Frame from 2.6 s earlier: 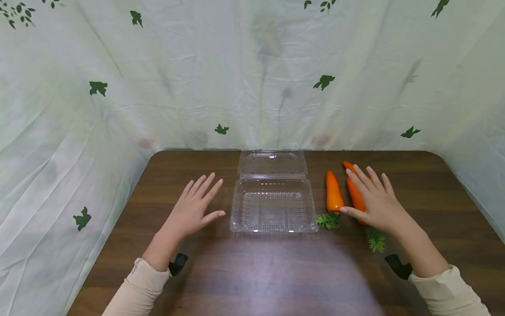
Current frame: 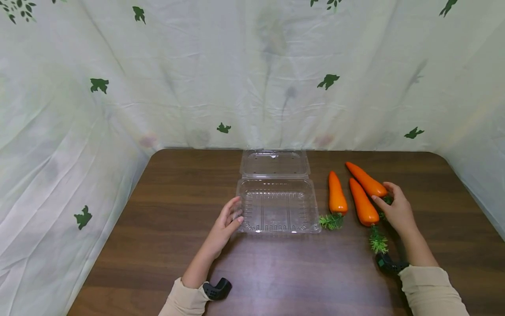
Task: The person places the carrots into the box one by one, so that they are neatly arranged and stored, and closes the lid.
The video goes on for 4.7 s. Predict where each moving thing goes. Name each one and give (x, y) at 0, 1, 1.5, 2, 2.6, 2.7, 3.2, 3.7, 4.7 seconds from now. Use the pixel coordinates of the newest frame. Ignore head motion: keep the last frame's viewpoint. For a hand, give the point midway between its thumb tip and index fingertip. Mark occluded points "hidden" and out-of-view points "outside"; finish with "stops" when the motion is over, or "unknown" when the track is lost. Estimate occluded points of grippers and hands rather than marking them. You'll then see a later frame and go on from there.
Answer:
orange carrot with green top: (368, 181) (374, 172) (370, 170) (348, 172) (320, 176) (316, 177) (297, 182) (282, 187) (273, 193)
right hand: (372, 188) (380, 179) (377, 175) (356, 176) (329, 179) (325, 179) (306, 182) (291, 185) (280, 190)

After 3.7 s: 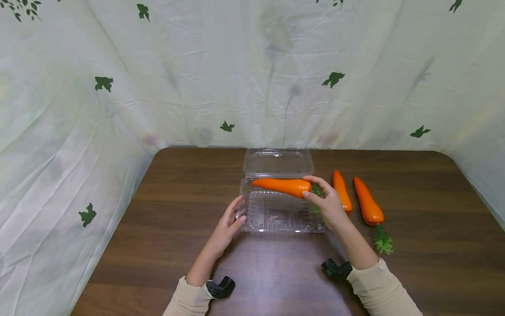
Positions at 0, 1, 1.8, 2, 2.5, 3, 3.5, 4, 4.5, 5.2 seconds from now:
orange carrot with green top: (286, 186) (277, 192) (276, 194) (276, 194) (276, 193) (277, 192) (278, 195) stops
right hand: (295, 185) (284, 189) (281, 189) (282, 189) (284, 188) (285, 186) (283, 186) (285, 181) (296, 178) (324, 182)

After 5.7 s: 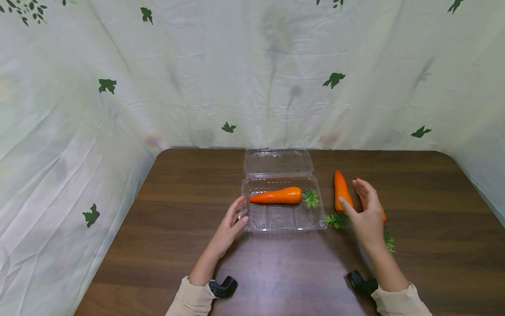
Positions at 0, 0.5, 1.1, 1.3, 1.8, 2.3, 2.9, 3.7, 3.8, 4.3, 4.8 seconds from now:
orange carrot with green top: (383, 214) (383, 214) (371, 201) (372, 201) (379, 201) (378, 201) (377, 196) (363, 190) (359, 188) (338, 183) (317, 180)
right hand: (342, 190) (356, 196) (368, 204) (371, 205) (376, 208) (375, 209) (376, 204) (366, 199) (363, 198) (346, 190) (327, 182)

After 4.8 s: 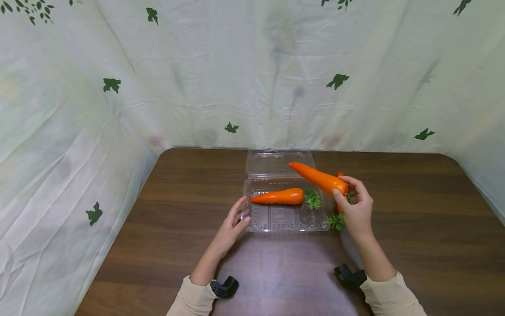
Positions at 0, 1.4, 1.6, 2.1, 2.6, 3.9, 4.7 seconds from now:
orange carrot with green top: (323, 180) (281, 196) (281, 197) (280, 200) (281, 201) (281, 207) (282, 207)
right hand: (330, 183) (286, 188) (286, 189) (284, 191) (284, 193) (285, 195) (319, 176)

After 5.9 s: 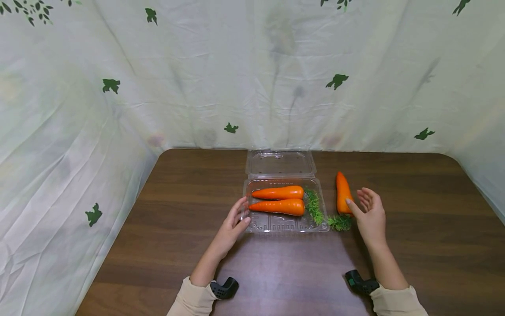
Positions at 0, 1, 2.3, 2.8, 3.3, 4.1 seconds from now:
orange carrot with green top: (344, 194) (342, 193) (340, 166) (309, 164) (289, 181) (280, 201)
right hand: (347, 194) (340, 199) (337, 179) (308, 177) (291, 192) (284, 207)

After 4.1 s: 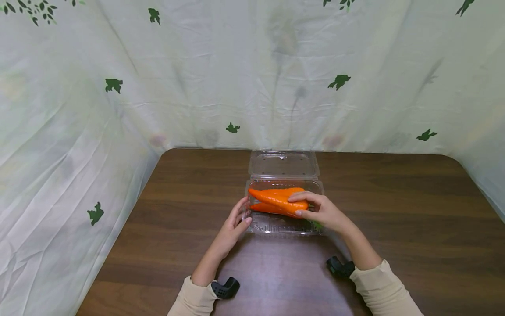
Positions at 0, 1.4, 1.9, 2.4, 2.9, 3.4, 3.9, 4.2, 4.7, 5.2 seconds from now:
orange carrot with green top: (282, 201) (283, 221) stops
clear plastic box's hinged lid: (284, 164) (284, 164) (284, 164) (284, 164) (284, 164) (284, 164) (284, 164) (285, 163) (284, 159) (283, 149)
left hand: (242, 208) (242, 208) (243, 208) (242, 208) (234, 194) (231, 169) (240, 163) (246, 167) (246, 165) (244, 160)
right hand: (286, 207) (286, 219) (286, 217) (292, 202) (317, 174) (317, 163) (313, 164) (309, 169) (308, 165) (309, 159)

